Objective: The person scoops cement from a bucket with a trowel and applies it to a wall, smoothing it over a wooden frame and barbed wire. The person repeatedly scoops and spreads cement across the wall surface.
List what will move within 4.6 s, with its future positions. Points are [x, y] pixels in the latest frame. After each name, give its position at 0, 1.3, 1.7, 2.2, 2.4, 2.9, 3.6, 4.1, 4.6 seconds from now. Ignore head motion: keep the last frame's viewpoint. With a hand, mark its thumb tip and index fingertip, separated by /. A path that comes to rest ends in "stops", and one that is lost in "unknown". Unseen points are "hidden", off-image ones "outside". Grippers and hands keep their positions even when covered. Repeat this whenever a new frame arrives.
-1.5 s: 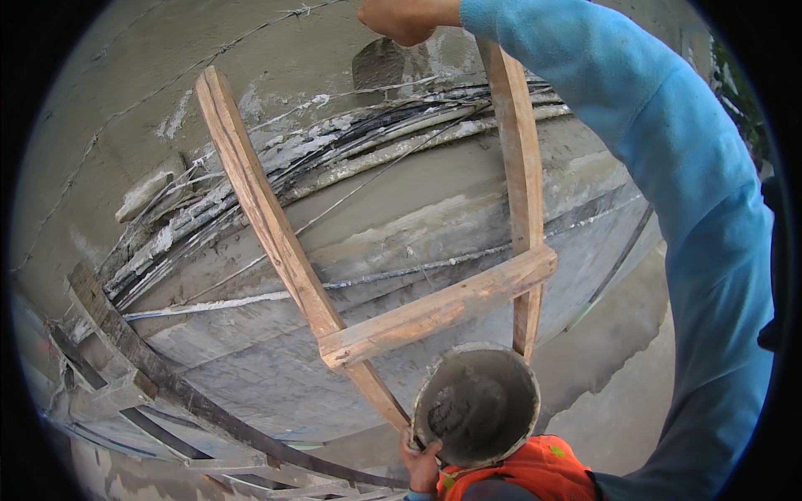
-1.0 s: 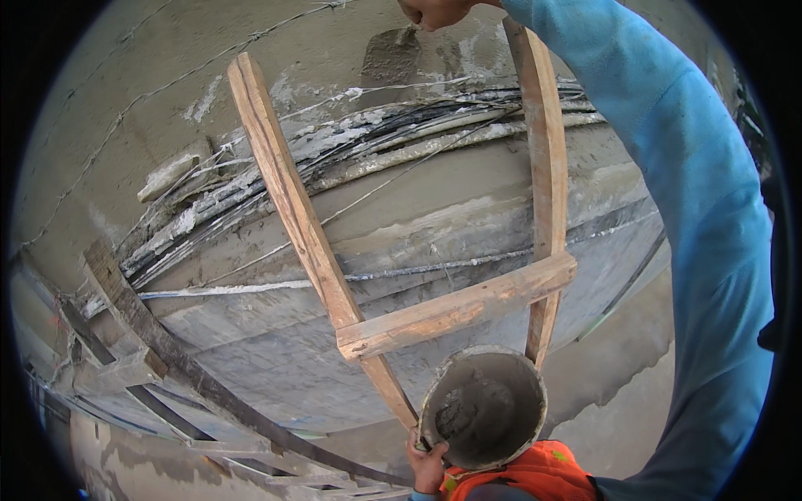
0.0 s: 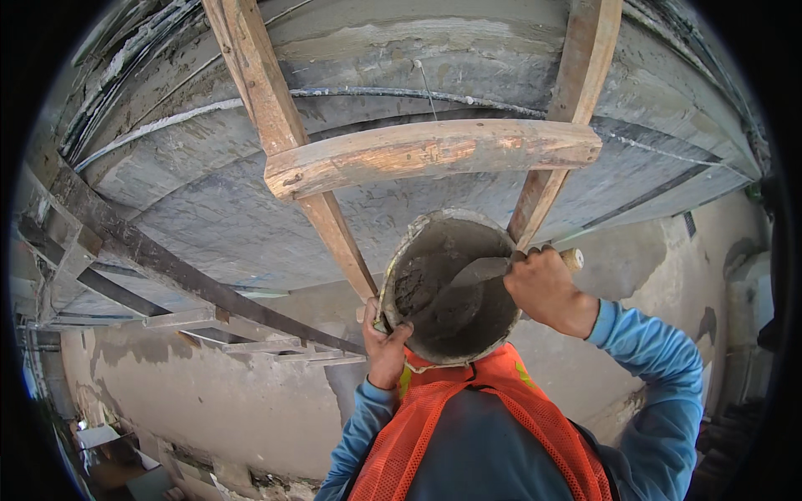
trowel with wooden handle: [486, 269] [531, 275] hidden hidden outside outside hidden hidden [487, 257]
left hand: [409, 325]/[396, 308] [402, 331]/[391, 306] [404, 322]/[384, 299] [406, 323]/[380, 300] [407, 323]/[382, 299] [405, 325]/[378, 302] [404, 323]/[383, 298] [405, 325]/[388, 300] [411, 334]/[396, 323]
right hand: [527, 285]/[528, 282] [595, 269]/[589, 279] unknown

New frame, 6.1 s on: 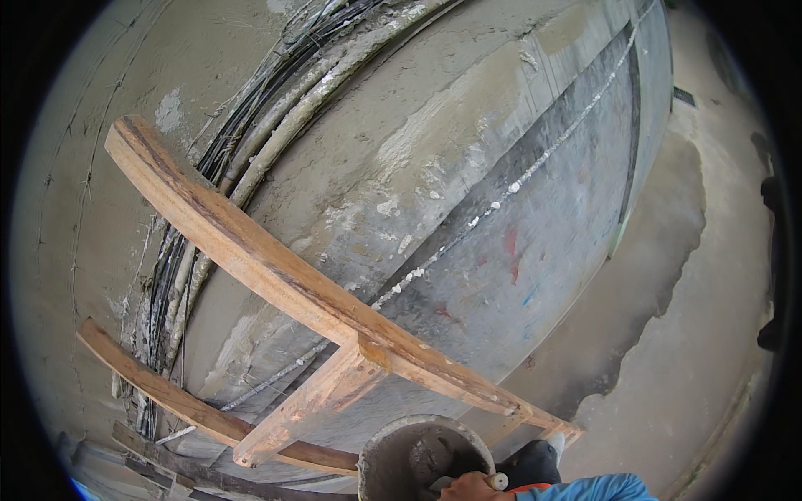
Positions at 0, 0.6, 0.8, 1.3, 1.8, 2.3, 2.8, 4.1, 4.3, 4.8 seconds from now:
cement bucket: [424, 461] [438, 439] [443, 440] [446, 450] [448, 452] [455, 449] [457, 445] [464, 449] [467, 447] [457, 446]
trowel with wooden handle: [442, 483] [453, 464] [467, 465] [487, 467] [120, 233] [103, 195] [143, 198] [143, 178] [162, 162] [75, 212]
left hand: outside outside/[401, 492] [409, 500]/[394, 484] [417, 496]/[401, 479] [423, 500]/[409, 483] [431, 493]/[410, 479] [432, 489]/[413, 476] [443, 493]/[420, 484] [444, 492]/[422, 482] [435, 489]/[412, 475]
right hand: outside [480, 467]/[494, 458] [499, 463]/[507, 455] [517, 459]/[530, 442] [102, 205]/[135, 183] [105, 160]/[101, 150] [132, 169]/[136, 164] [121, 160]/[119, 154] [141, 148]/[138, 141] [49, 194]/[44, 183]

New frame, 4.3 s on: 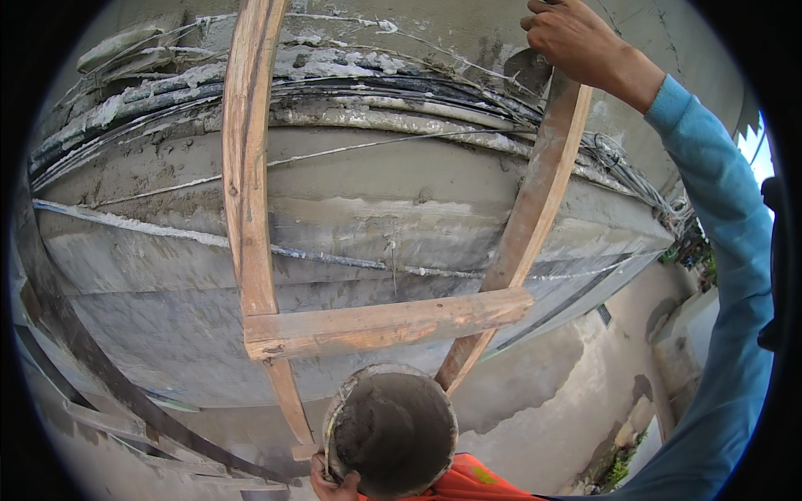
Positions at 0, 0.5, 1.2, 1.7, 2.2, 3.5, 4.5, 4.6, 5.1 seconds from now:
cement bucket: [391, 432] [385, 426] [377, 431] [386, 430] [372, 434] [78, 415] [75, 397] [75, 394] [74, 388]
trowel with wooden handle: [529, 66] [577, 23] [400, 441] [429, 442] [424, 389] [341, 475] [335, 484] [340, 481] [344, 467]
left hand: [349, 471]/[321, 454] [343, 465]/[319, 443] [342, 472]/[327, 456] [354, 467]/[339, 450] [349, 480]/[338, 476] unknown
right hand: [545, 49]/[554, 50] [645, 63]/[649, 56] [436, 448]/[436, 443] [469, 451]/[469, 443] [436, 425]/[442, 414] [380, 484]/[371, 469] [379, 481]/[365, 470] [382, 479]/[370, 468] [388, 473]/[378, 463]

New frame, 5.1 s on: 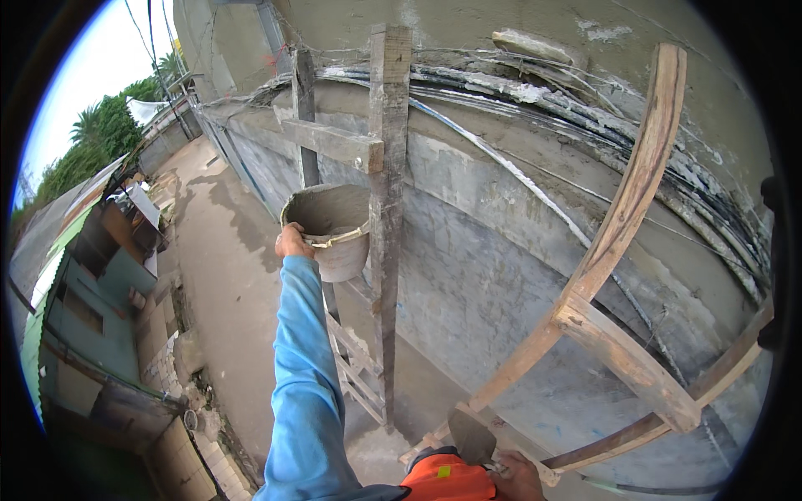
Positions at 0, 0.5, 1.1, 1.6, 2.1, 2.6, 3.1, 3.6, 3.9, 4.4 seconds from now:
cement bucket: [327, 230] [335, 225] [353, 228] stops
trowel with wooden handle: [475, 443] [477, 443] [677, 462] [639, 441] [630, 446] [624, 470] [625, 453] [632, 443] [637, 438] [639, 438]
left hand: [299, 224]/[292, 227] [293, 217]/[298, 223] [508, 283]/[524, 282] [514, 297]/[532, 310] [503, 306]/[520, 317] [491, 315]/[507, 322] [485, 313]/[489, 310] [749, 265]/[755, 246] [771, 204]/[757, 191] [768, 193]/[752, 187]
right hand: [493, 474]/[495, 463] [496, 477]/[500, 477] [669, 454]/[664, 457] [634, 439]/[629, 437] [631, 443]/[626, 443] [629, 460]/[623, 458] [624, 445]/[617, 448] [613, 433]/[624, 438] stops

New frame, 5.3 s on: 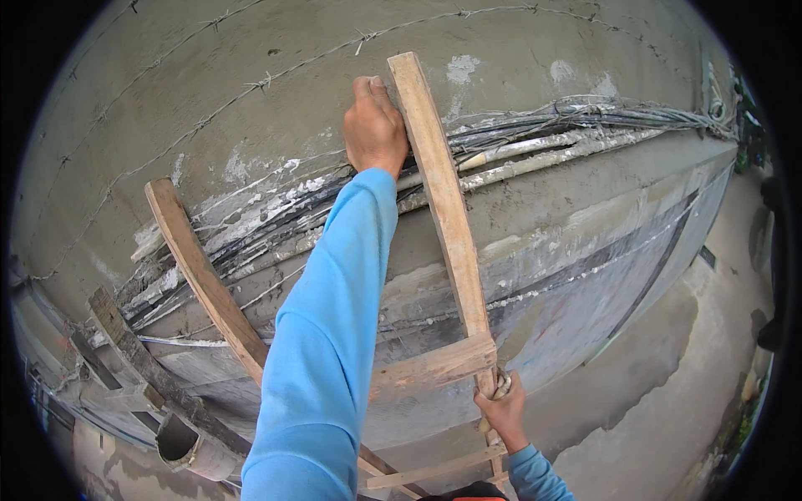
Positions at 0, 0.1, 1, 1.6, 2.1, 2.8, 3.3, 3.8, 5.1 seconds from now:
trowel with wooden handle: [504, 368] [505, 369] [517, 379] [487, 382] [460, 369] [565, 330] [554, 340] [527, 272] [475, 241]
left hand: [378, 81]/[381, 89] [378, 82]/[381, 87] [205, 341]/[179, 339] [208, 344]/[214, 332] [183, 365]/[183, 347] [275, 307]/[259, 276] [414, 201]/[447, 125] [412, 185]/[435, 126] [373, 148]/[370, 124]
right hand: [476, 390]/[497, 383] [478, 391]/[498, 382] [489, 392]/[506, 378] [457, 396]/[478, 388] [420, 410]/[447, 404] [532, 384]/[540, 375] [530, 405]/[544, 384] [539, 347]/[554, 317] [510, 271]/[517, 268]

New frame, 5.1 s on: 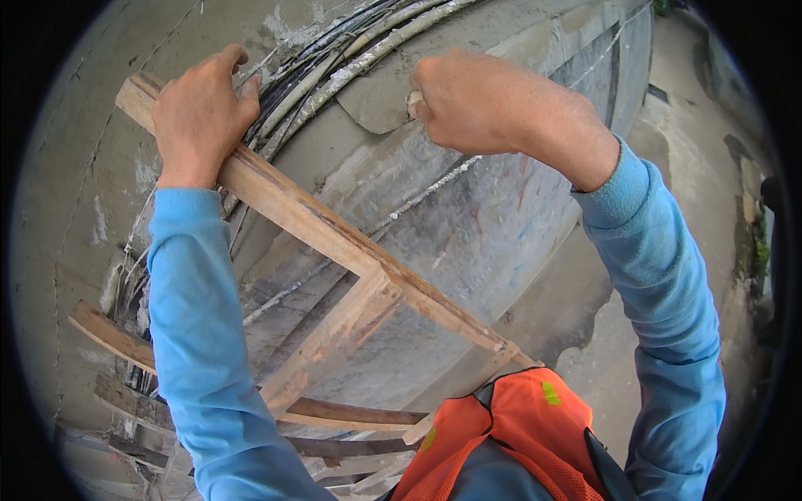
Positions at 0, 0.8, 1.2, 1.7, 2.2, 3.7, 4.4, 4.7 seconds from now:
trowel with wooden handle: [386, 104] [378, 112] [399, 115] [383, 108] [373, 112] [394, 86] [354, 123] [351, 143]
right hand: [437, 114]/[445, 112] [418, 128]/[419, 110] [446, 150]/[456, 131] [420, 117]/[436, 112] [410, 138]/[422, 121] [434, 102]/[447, 101] [389, 143]/[405, 130] [395, 162]/[401, 141]

